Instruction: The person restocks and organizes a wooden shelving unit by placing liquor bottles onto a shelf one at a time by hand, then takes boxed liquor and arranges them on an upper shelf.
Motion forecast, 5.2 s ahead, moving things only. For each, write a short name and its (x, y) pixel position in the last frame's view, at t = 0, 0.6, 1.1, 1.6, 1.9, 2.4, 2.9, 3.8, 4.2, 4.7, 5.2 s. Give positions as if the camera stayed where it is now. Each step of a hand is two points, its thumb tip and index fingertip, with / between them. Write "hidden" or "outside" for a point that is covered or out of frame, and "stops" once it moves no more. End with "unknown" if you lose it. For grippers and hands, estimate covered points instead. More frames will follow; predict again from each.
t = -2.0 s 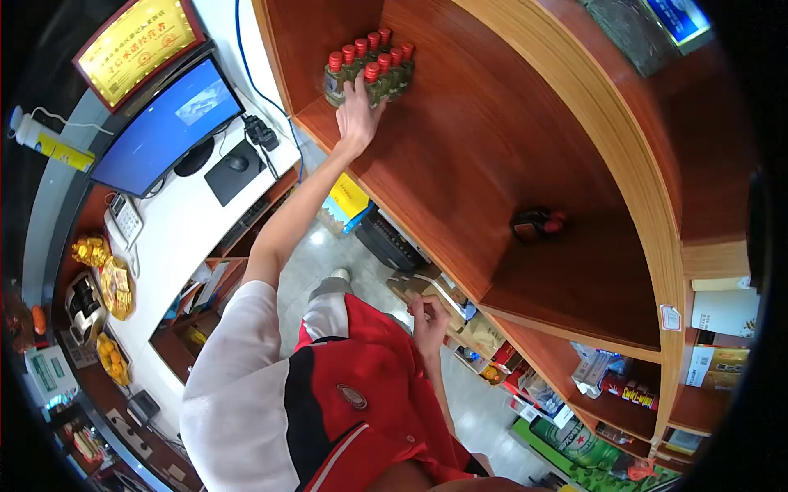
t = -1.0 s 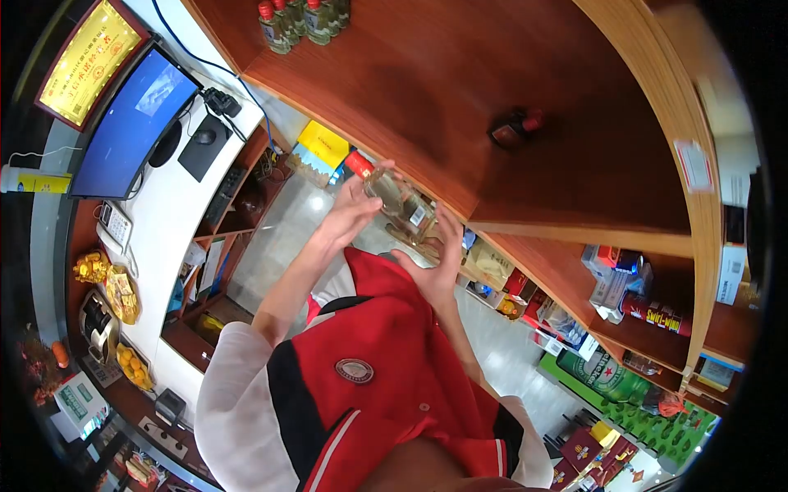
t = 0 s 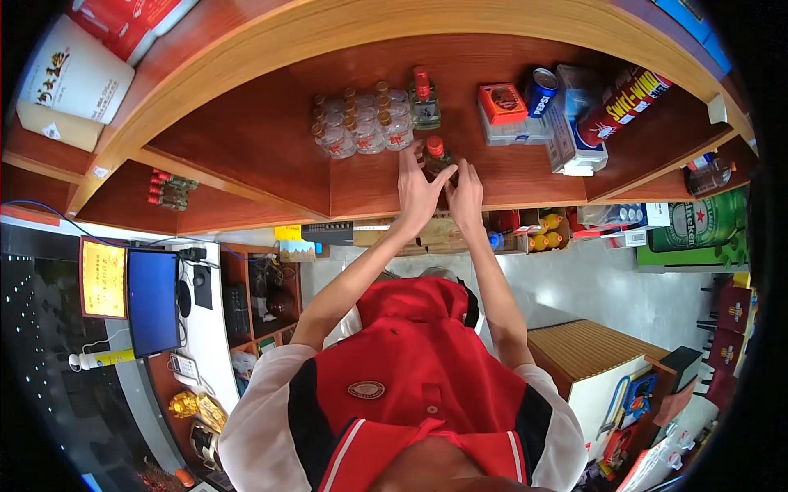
small red-capped glass liquor bottle: (437, 159) (427, 119) (428, 122) hidden hidden hidden hidden hidden hidden (426, 122) (426, 122)
small red-capped glass liquor bottle: (168, 203) (168, 203) (168, 203) (168, 203) (168, 203) (168, 202) (184, 224) (245, 276) (323, 282) (446, 194) (463, 136)
left hand: (452, 167)/(421, 144) (432, 160)/(408, 132) (429, 164)/(417, 156) (289, 253)/(288, 255) (175, 205)/(164, 211) (168, 198)/(153, 205) (161, 226)/(169, 213) (226, 259)/(240, 252) (313, 260)/(338, 261) (457, 194)/(428, 171) (466, 151)/(447, 119)
right hand: (447, 179)/(455, 157) (429, 139)/(448, 108) (427, 140)/(449, 115) (362, 180)/(375, 193) (366, 184)/(383, 182) (362, 186)/(374, 178) (357, 186)/(373, 183) (340, 210)/(353, 225) (329, 289)/(339, 280) (448, 218)/(459, 196) (471, 151)/(480, 131)

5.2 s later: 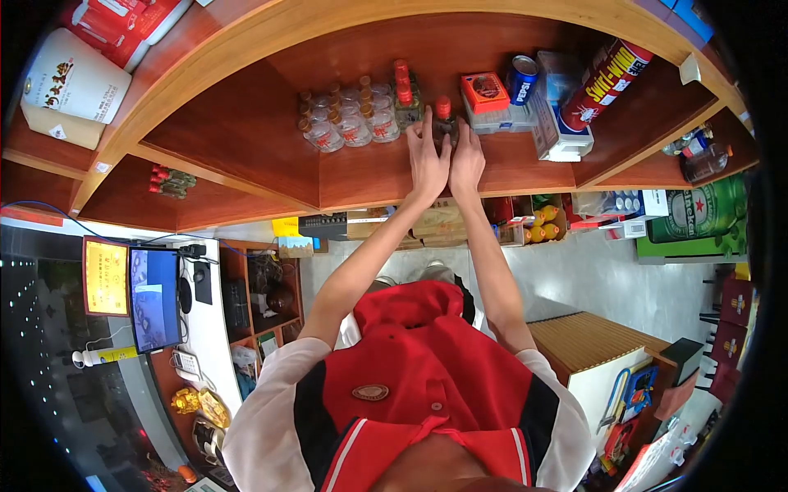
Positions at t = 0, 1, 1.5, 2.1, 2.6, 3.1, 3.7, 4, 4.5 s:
small red-capped glass liquor bottle: (445, 124) (438, 87) hidden hidden hidden (434, 83) (434, 83) (434, 83) hidden
small red-capped glass liquor bottle: (167, 190) (167, 190) (167, 190) (169, 191) (204, 219) (301, 251) (432, 167) (444, 136) (441, 100)
left hand: (447, 139)/(426, 109) (313, 251)/(323, 249) (179, 201)/(168, 205) (169, 189)/(156, 195) (181, 224)/(187, 211) (283, 257)/(277, 236) (439, 168)/(415, 147) (449, 142)/(429, 115) (428, 168)/(422, 148)
right hand: (454, 139)/(461, 120) (437, 101)/(448, 84) (422, 139)/(441, 124) (350, 262)/(352, 261) (261, 261)/(259, 243) (321, 264)/(307, 243) (441, 181)/(449, 161) (452, 148)/(462, 126) (439, 119)/(462, 91)

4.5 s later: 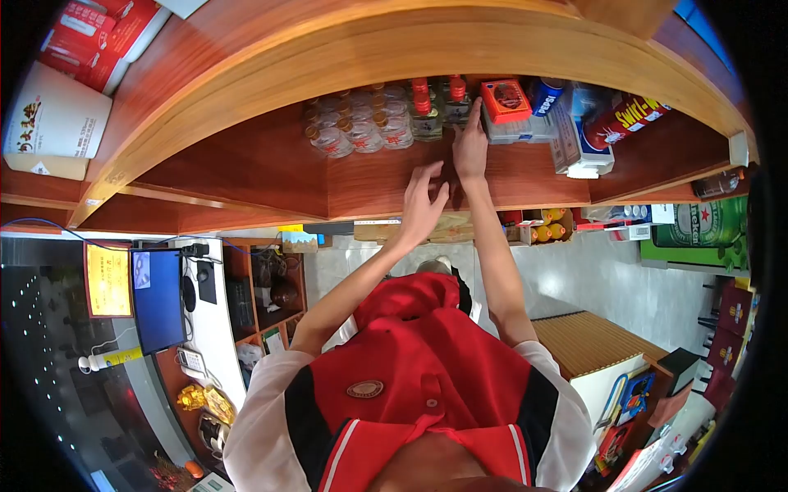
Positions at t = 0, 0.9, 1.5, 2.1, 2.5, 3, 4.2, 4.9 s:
small red-capped glass liquor bottle: (179, 181) (179, 181) (176, 178) (184, 187) (241, 252) (378, 250) (464, 115) hidden
left hand: (444, 183)/(439, 161) (198, 207)/(192, 208) (173, 178)/(160, 180) (172, 190)/(166, 193) (226, 262)/(220, 251) (371, 268)/(358, 240) (430, 195)/(430, 182) (185, 195)/(175, 196)
right hand: (456, 127)/(482, 99) (380, 231)/(387, 230) (201, 199)/(202, 190) (193, 200)/(193, 192) (255, 257)/(242, 247) (401, 255)/(400, 236) (462, 136)/(478, 112) (295, 274)/(300, 274)

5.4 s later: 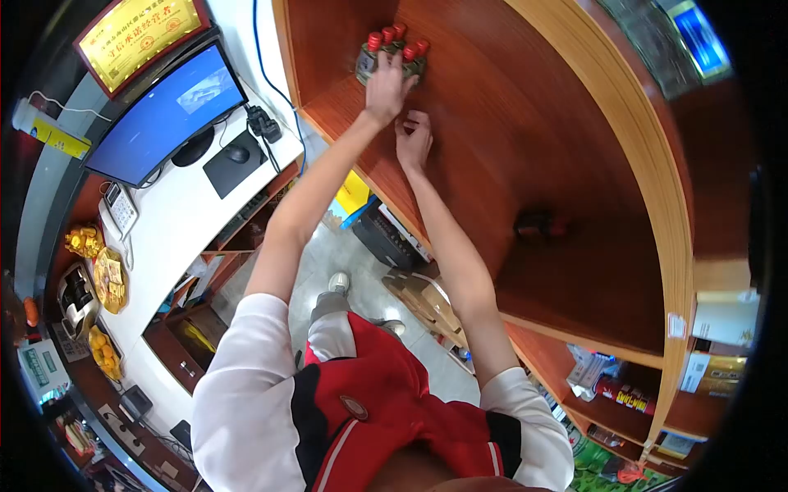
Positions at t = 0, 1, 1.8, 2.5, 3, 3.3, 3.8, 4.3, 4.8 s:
small red-capped glass liquor bottle: (405, 71) (425, 196) (535, 364) (570, 333) stops
small red-capped glass liquor bottle: (368, 61) (368, 61) (368, 61) (368, 61) (368, 61) (368, 61) (374, 56) (380, 63) (395, 187)
left hand: (414, 76)/(400, 50) (431, 200)/(419, 173) (542, 380)/(556, 363) (580, 347)/(585, 333) (553, 364)/(554, 354) (458, 285)/(453, 282) (380, 68)/(363, 36) (377, 64)/(370, 29) (403, 192)/(391, 151)
right hand: (398, 121)/(407, 115) (420, 217)/(433, 212) (529, 370)/(545, 365) (561, 343)/(576, 340) (546, 358)/(545, 362) (460, 313)/(457, 315) (378, 98)/(382, 94) (387, 76)/(376, 76) (402, 211)/(417, 200)

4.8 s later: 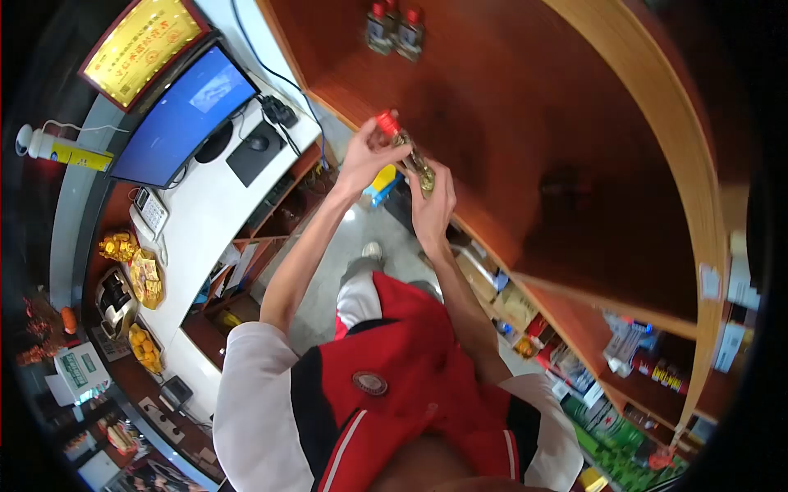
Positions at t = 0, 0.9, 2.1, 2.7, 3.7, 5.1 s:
small red-capped glass liquor bottle: (409, 154) (573, 312) (597, 285) hidden hidden (600, 291)
small red-capped glass liquor bottle: (410, 36) (410, 36) (410, 36) (410, 36) (418, 58) (594, 339)
left hand: (409, 154)/(394, 116) (587, 333)/(592, 314) (603, 305)/(613, 287) (478, 194)/(475, 187) (421, 44)/(413, 36) (601, 350)/(607, 340)
right hand: (413, 174)/(427, 162) (572, 331)/(587, 328) (590, 303)/(594, 307) (462, 243)/(457, 255) (406, 74)/(420, 72) (586, 345)/(599, 344)

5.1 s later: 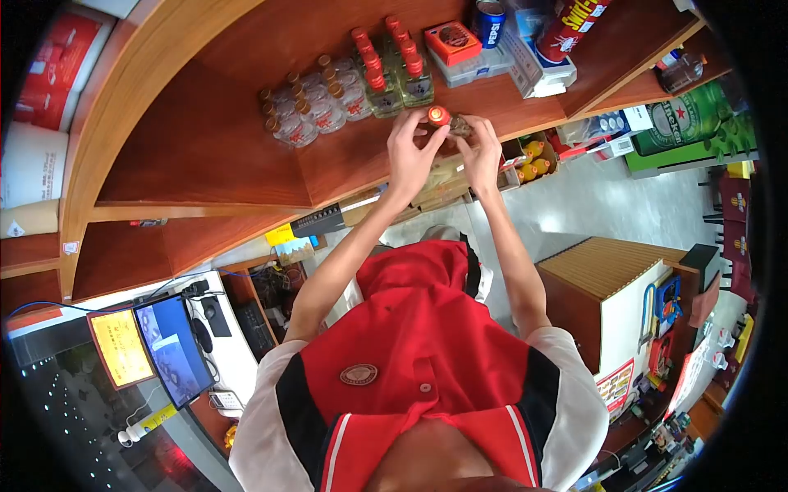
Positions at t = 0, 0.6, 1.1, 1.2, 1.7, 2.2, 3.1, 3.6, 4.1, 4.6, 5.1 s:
small red-capped glass liquor bottle: (449, 123) (513, 78) (512, 67) stops
small red-capped glass liquor bottle: (151, 218) (151, 218) (151, 218) (151, 218) (151, 218) (151, 218) (150, 218) (169, 222) (212, 240) (337, 255) (453, 121)
left hand: (444, 128)/(434, 113) (513, 76)/(498, 60) (520, 65)/(504, 55) (522, 65)/(505, 55) (517, 91)/(505, 71) (349, 238)/(348, 239) (146, 223)/(132, 227) (147, 224)/(144, 231) (168, 239)/(177, 238) (317, 264)/(293, 239) (458, 123)/(444, 104)
right hand: (455, 137)/(462, 118) (501, 89)/(521, 80) (497, 86)/(521, 79) (499, 86)/(519, 80) (497, 83)/(518, 81) (431, 161)/(441, 182) (212, 279)/(224, 281) (189, 247)/(192, 235) (210, 261)/(209, 250) (354, 270)/(347, 250) (444, 148)/(475, 120)

